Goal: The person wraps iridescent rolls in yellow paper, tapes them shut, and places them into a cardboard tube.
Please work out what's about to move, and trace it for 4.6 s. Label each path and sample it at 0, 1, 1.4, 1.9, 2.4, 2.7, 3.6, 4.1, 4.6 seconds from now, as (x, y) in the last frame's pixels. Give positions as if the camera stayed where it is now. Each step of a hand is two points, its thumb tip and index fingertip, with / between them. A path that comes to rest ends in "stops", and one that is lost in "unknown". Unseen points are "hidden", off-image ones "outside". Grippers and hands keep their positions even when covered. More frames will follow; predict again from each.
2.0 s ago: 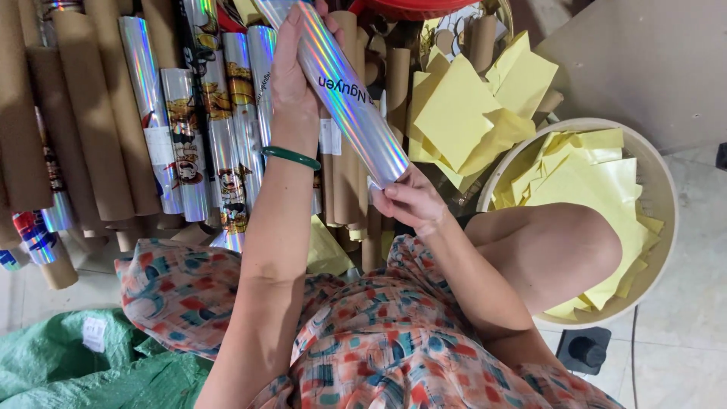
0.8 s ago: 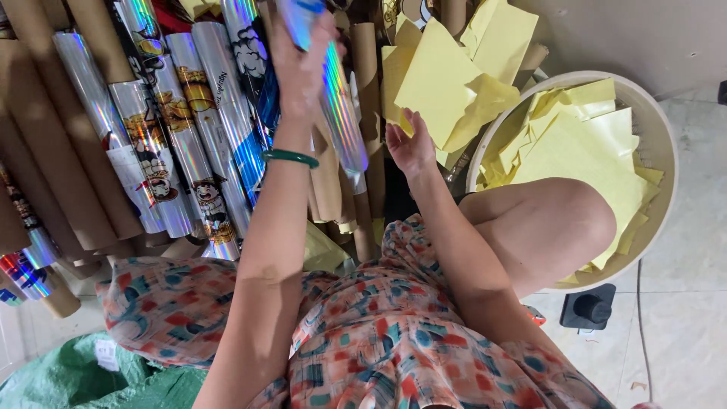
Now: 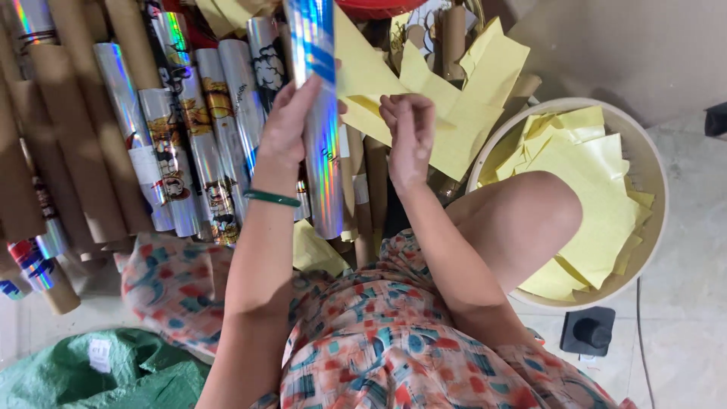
iridescent printed roll: (318, 114) (298, 110) (309, 147) (221, 108) (239, 134) (155, 170) (384, 248) (228, 235) (244, 256)
large yellow gridded paper sheet: (366, 77) (394, 41) (314, 131) (255, 162) (262, 178) (223, 193) (293, 196) (284, 244) (292, 241)
left hand: (320, 77)/(333, 74) (300, 63)/(307, 59) (302, 151)/(307, 117) (249, 110)/(207, 63) (231, 163)/(233, 140) (159, 203)/(168, 163) (382, 264)/(375, 218) (256, 245)/(223, 215) (273, 257)/(246, 223)
right hand: (400, 104)/(393, 96) (492, 51)/(501, 20) (330, 141)/(330, 114) (286, 227)/(281, 215) (309, 66)/(303, 54) (288, 119)/(253, 86) (360, 118)/(355, 122) (390, 118)/(382, 109) (384, 122)/(388, 122)

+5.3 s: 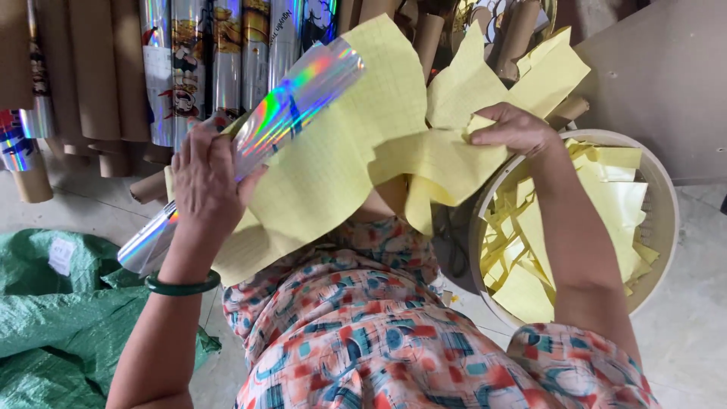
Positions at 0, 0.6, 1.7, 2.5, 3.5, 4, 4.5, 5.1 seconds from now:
iridescent printed roll: (248, 150) (271, 156) (307, 188) (338, 173) (336, 162) (295, 147) hidden hidden
large yellow gridded paper sheet: (312, 159) (310, 156) (310, 145) (303, 142) (304, 131) (281, 131) (300, 138) (300, 144)
torn yellow paper scrap: (449, 165) (484, 105) stops
left hand: (273, 175)/(244, 144) (290, 164)/(266, 136) (331, 193)/(317, 153) (325, 190)/(328, 150) (145, 145)/(139, 137) (285, 175)/(304, 149) (268, 159)/(262, 127) (249, 196)/(218, 152)
right hand: (475, 141)/(464, 124) (417, 181)/(397, 126) (414, 165)/(413, 164) (421, 171)/(415, 175) (413, 173)/(412, 176) (404, 144)/(411, 140) (365, 163)/(350, 121) (375, 163)/(365, 124)

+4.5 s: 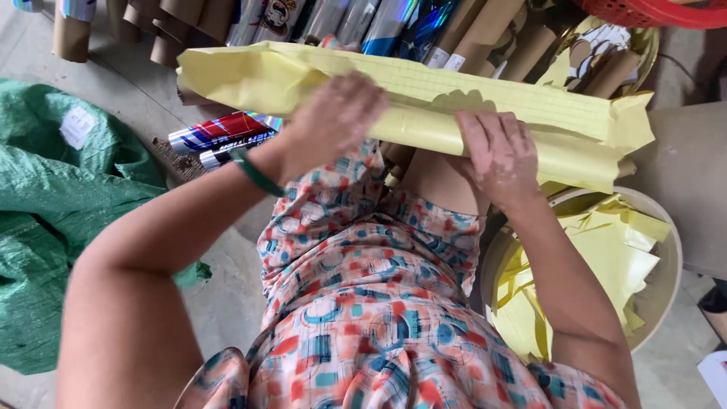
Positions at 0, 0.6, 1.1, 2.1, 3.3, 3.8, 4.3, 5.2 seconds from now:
large yellow gridded paper sheet: (403, 108) (400, 114) (411, 117) outside outside outside outside (567, 24)
left hand: (360, 116)/(373, 81) (330, 145)/(319, 89) (364, 127)/(362, 87) outside (457, 21)/outside (468, 75)/(468, 22) (465, 125)/(480, 105) (454, 134)/(468, 114)
right hand: (451, 157)/(465, 111) (457, 161)/(474, 120) (454, 154)/(462, 98) outside unknown

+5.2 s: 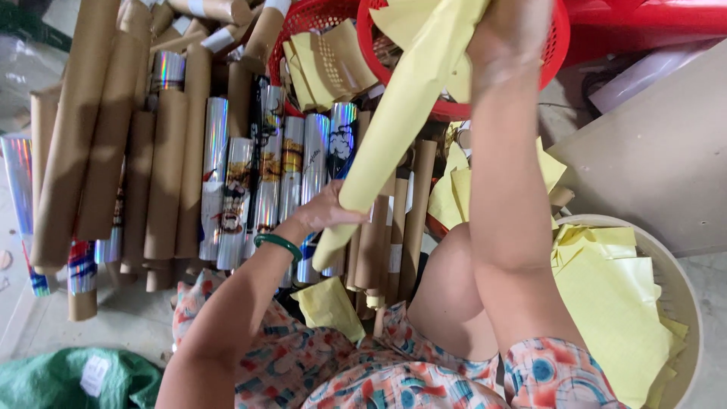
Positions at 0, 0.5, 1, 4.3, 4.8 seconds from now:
large yellow gridded paper sheet: (395, 119) (342, 147) (356, 164) hidden hidden
cardboard tube with white label: (416, 216) (416, 216) (416, 216) (395, 185) (389, 208)
left hand: (368, 219)/(373, 200) (351, 156)/(368, 143) (376, 150)/(370, 131) unknown

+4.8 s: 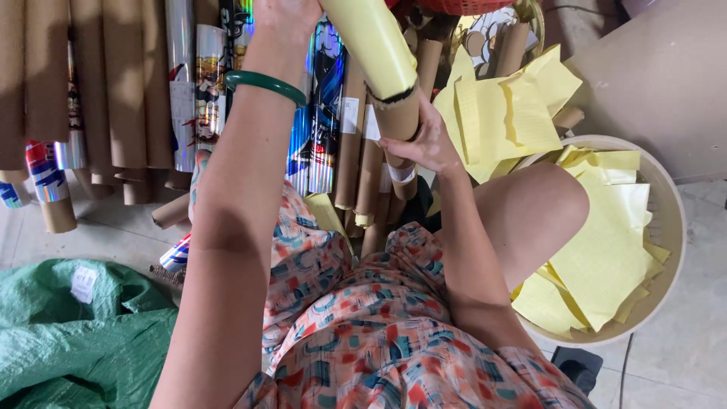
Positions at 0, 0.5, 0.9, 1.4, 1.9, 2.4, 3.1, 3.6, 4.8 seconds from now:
large yellow gridded paper sheet: hidden hidden (433, 35) (409, 42) (412, 45) (438, 57) (421, 93) (434, 115) (428, 86)
cardboard tube with white label: (399, 139) (404, 152) (414, 145) (406, 156) (405, 160) (413, 165) (412, 173) (420, 164) (416, 143)
right hand: (383, 144)/(395, 82) (393, 159)/(397, 101) (400, 139)/(426, 78) (394, 161)/(408, 99) (398, 160)/(410, 98) (436, 53)/(446, 24) (415, 143)/(432, 99) (434, 138)/(447, 108) (419, 126)/(438, 96)

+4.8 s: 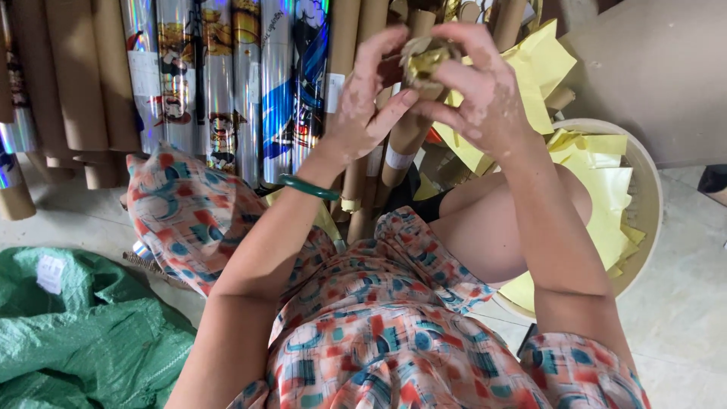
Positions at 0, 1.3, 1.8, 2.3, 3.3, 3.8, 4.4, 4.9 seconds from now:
cardboard tube with white label: (409, 125) (410, 113) (414, 109) (405, 92) stops
long brown cardboard tube: hidden hidden hidden hidden outside (138, 29) (322, 92) (347, 113)
long brown cardboard tube: hidden hidden hidden hidden (68, 3) outside (346, 73) (359, 94)
left hand: (421, 99)/(406, 46) (335, 111)/(324, 104) (317, 126)/(306, 117) (288, 110)/(271, 96) (12, 10)/outside outside (334, 104)/(301, 74) (319, 103)/(307, 88)
right hand: (415, 108)/(437, 75) (389, 147)/(418, 101) (372, 116)/(392, 80) (308, 105)/(310, 75) outside/(60, 15) outside (353, 81)/(365, 73) (359, 93)/(377, 81)

